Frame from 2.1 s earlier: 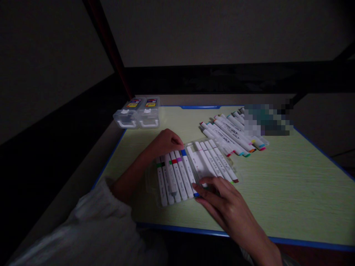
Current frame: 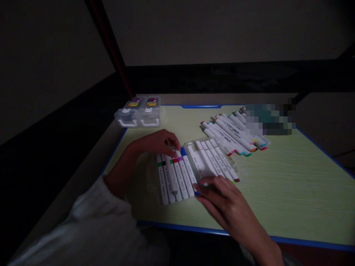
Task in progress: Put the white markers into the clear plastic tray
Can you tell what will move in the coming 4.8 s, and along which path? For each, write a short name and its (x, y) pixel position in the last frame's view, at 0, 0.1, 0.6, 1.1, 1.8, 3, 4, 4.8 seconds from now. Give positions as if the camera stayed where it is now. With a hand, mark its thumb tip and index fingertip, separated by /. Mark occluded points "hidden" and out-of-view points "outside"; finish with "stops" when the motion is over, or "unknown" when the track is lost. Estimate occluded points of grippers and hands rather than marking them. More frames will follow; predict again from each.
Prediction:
left hand: (176, 156)/(179, 153) (173, 159)/(178, 154) (175, 161)/(179, 156) (193, 145)/(201, 146) (199, 146)/(201, 147) (204, 144)/(200, 147) (200, 144)/(200, 147) (197, 145)/(199, 147)
right hand: (201, 198)/(194, 188) (203, 196)/(197, 187) (207, 184)/(206, 171) (208, 184)/(207, 171) (210, 184)/(208, 172) (212, 184)/(209, 170) (211, 184)/(208, 170) (218, 184)/(214, 179)

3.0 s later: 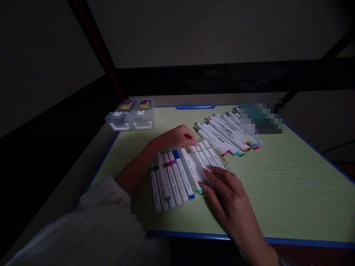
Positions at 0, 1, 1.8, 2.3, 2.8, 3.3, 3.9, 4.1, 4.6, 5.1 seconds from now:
white marker with gray ends: (164, 177) (164, 177) (164, 177) (164, 177) (164, 177) (164, 177) (164, 176) (170, 173) (179, 164) (187, 165)
left hand: (197, 146)/(194, 149) (194, 146)/(194, 149) (191, 147)/(194, 149) (192, 148)/(191, 148) (188, 147)/(188, 147) (163, 153)/(167, 152) (158, 161)/(164, 158) (159, 162)/(163, 157) (169, 150)/(173, 146) (175, 153)/(178, 147)
right hand: (206, 187)/(203, 172) (205, 187)/(202, 173) (212, 187)/(208, 182) (211, 188)/(208, 188) (212, 188)/(208, 188) (211, 188)/(208, 189) (212, 187)/(208, 190) (212, 188)/(208, 190) (212, 188)/(207, 189) (210, 187)/(207, 186)

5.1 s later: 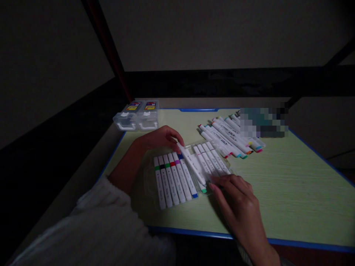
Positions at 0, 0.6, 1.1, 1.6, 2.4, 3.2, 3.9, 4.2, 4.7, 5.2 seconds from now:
white marker with gray ends: (191, 164) (197, 167) (197, 166) (200, 168) (201, 169) (200, 171) (197, 171) stops
left hand: (179, 153)/(182, 147) (183, 153)/(186, 149) (188, 151)/(191, 150) (192, 152)/(193, 150) (194, 151)/(194, 150) (193, 152)/(193, 150) (190, 152)/(188, 149) stops
right hand: (213, 187)/(210, 186) (211, 188)/(211, 184) (212, 188)/(210, 184) (212, 188)/(207, 179) (211, 188)/(206, 182) (210, 190)/(206, 190) (213, 197)/(210, 187) (211, 202)/(207, 191) (215, 198)/(205, 198) (214, 197)/(205, 196)

